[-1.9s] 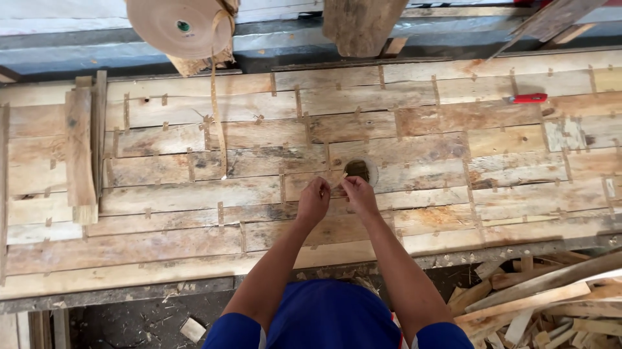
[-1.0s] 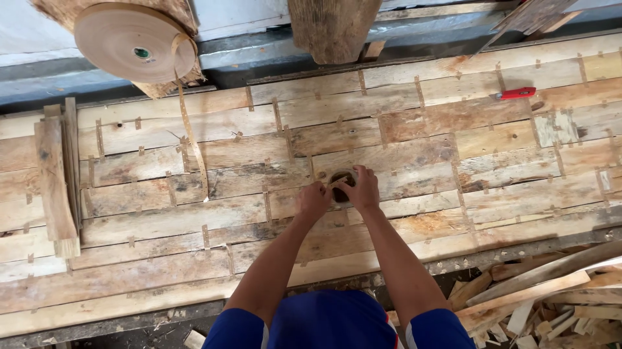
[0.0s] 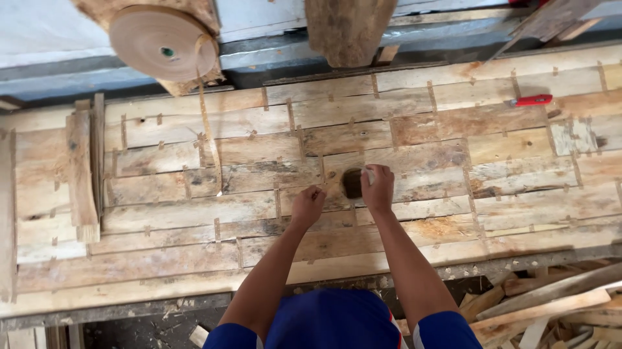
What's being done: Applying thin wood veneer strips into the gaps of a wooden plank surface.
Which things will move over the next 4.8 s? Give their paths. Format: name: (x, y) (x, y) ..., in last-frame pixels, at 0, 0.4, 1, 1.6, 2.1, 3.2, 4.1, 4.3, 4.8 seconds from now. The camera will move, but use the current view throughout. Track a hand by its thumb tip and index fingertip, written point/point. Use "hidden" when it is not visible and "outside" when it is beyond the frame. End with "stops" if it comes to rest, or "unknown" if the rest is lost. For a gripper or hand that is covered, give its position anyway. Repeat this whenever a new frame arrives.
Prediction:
short strip of brown veneer tape: (328, 184) (302, 193) (256, 207) (249, 207) (248, 208) (249, 207) (249, 208) (249, 207) (254, 208)
left hand: (324, 190)/(322, 195) (292, 202)/(296, 204) (251, 217)/(255, 225) (249, 216)/(252, 219) (246, 217)/(247, 220) (246, 217)/(247, 221) (247, 217)/(248, 219) (247, 216)/(247, 219) (263, 218)/(260, 220)
right hand: (363, 171)/(367, 166) (311, 181)/(313, 179) (259, 196)/(264, 195) (246, 196)/(252, 196) (247, 197)/(252, 196) (244, 197)/(253, 191) (245, 202)/(254, 191) stops

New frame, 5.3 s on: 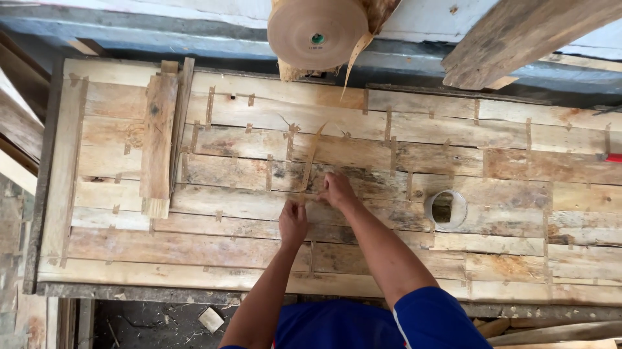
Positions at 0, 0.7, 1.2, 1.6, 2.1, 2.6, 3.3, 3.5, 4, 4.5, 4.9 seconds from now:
clear plastic cup with sponge: (446, 208) (446, 208) (446, 208) (446, 208) (446, 208) (446, 208) (446, 208) (446, 208) (419, 216) stops
short strip of brown veneer tape: (301, 200) (301, 199) (300, 198) (303, 204) (307, 205) (333, 225) (378, 231) (390, 228) (411, 221) (425, 220) (425, 221)
left hand: (302, 202)/(298, 207) (301, 203)/(299, 207) (301, 203)/(299, 206) (302, 209)/(300, 205) (306, 210)/(304, 211) (332, 229)/(331, 228) (381, 240)/(377, 238) (389, 232)/(388, 233) (404, 229)/(401, 225) (418, 226)/(413, 223) (417, 227)/(413, 223)
right hand: (316, 198)/(328, 186) (315, 192)/(329, 187) (316, 186)/(329, 185) (312, 195)/(325, 183) (324, 184)/(328, 185) (338, 226)/(338, 222) (424, 228)/(427, 228) (457, 221)/(471, 217) (430, 222)/(434, 211) (432, 219)/(439, 216) (432, 217)/(435, 219)

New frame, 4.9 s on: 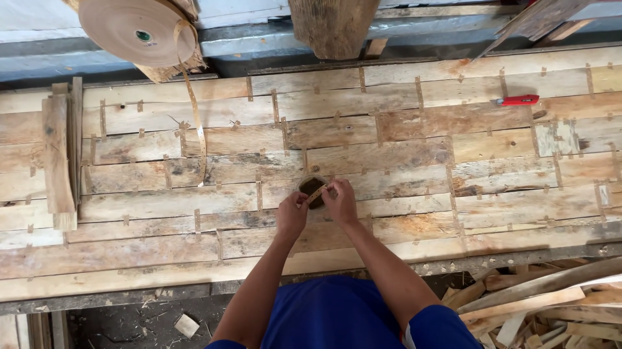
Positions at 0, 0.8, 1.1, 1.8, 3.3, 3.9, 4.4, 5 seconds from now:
short strip of brown veneer tape: (316, 194) (318, 191) (317, 190) (310, 201) (341, 216) (386, 205) (413, 186) (409, 181)
left hand: (306, 200)/(305, 197) (312, 195)/(303, 193) (311, 195)/(303, 193) (307, 205)/(303, 199) (334, 223)/(331, 220) (381, 211)/(376, 211) (412, 194)/(406, 200) (410, 188)/(404, 192)
right hand: (322, 189)/(328, 190) (312, 194)/(330, 183) (310, 195)/(330, 182) (312, 192)/(330, 182) (353, 208)/(352, 206) (394, 195)/(393, 197) (416, 176)/(419, 176) (410, 170)/(414, 171)

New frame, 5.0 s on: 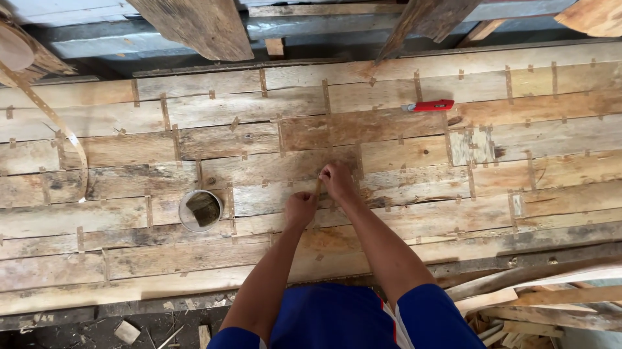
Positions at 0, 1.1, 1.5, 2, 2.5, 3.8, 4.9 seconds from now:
short strip of brown veneer tape: (318, 187) (320, 187) (320, 188) (320, 189) (322, 188) (290, 192) (249, 204)
left hand: (316, 196)/(313, 199) (318, 198)/(314, 201) (319, 197)/(316, 200) (320, 194)/(315, 198) (326, 195)/(323, 197) (297, 199)/(293, 199) (252, 211)/(253, 211)
right hand: (320, 175)/(325, 176) (319, 175)/(328, 172) (317, 181)/(331, 171) (318, 181)/(331, 170) (315, 182)/(329, 170) (312, 177)/(326, 170) (296, 180)/(306, 178)

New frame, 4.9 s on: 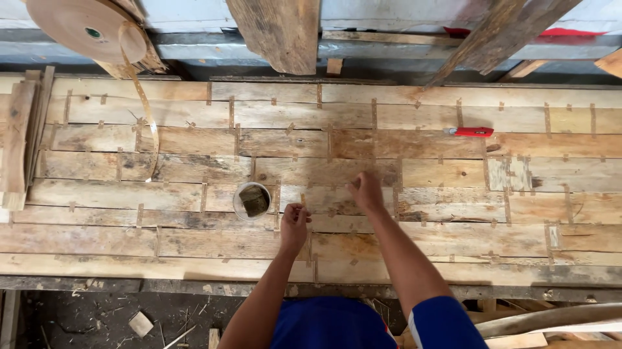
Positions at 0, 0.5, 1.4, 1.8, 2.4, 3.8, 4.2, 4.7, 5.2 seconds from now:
clear plastic cup with sponge: (252, 200) (253, 198) (306, 208) stops
short strip of brown veneer tape: (302, 201) (252, 196) (310, 204) (312, 206) (305, 212) (303, 215) (298, 214) (299, 209) (294, 213)
left hand: (305, 208)/(305, 208) (253, 205)/(255, 205) (305, 207)/(305, 211) (307, 208)/(306, 209) (297, 212)/(295, 210) (297, 217)/(294, 214) (288, 216)/(287, 214) (285, 215)/(284, 212) (284, 216)/(282, 212)
right hand: (346, 186)/(355, 185) (259, 194)/(268, 187) (325, 195)/(327, 188) (315, 200)/(317, 202) (313, 200)/(323, 190) (305, 208)/(325, 197) (305, 206)/(324, 198) (311, 192)/(323, 197) (301, 208)/(326, 193)

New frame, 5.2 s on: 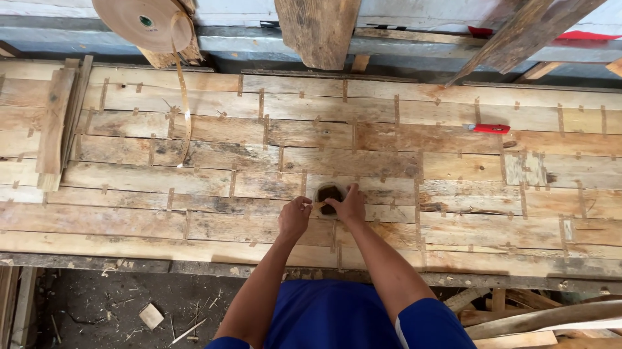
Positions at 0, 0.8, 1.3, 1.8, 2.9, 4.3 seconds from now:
short strip of brown veneer tape: (319, 205) (364, 184) (380, 173) (387, 146) (381, 122) (378, 115)
left hand: (310, 206)/(308, 203) (353, 188)/(352, 186) (370, 183)/(366, 182) (385, 161)/(380, 165) (379, 133)/(377, 138) (376, 126)/(374, 130)
right hand: (325, 200)/(349, 187) (376, 176)/(374, 179) (390, 162)/(389, 165) (391, 134)/(394, 139) (380, 108)/(384, 108) (379, 102)/(383, 103)

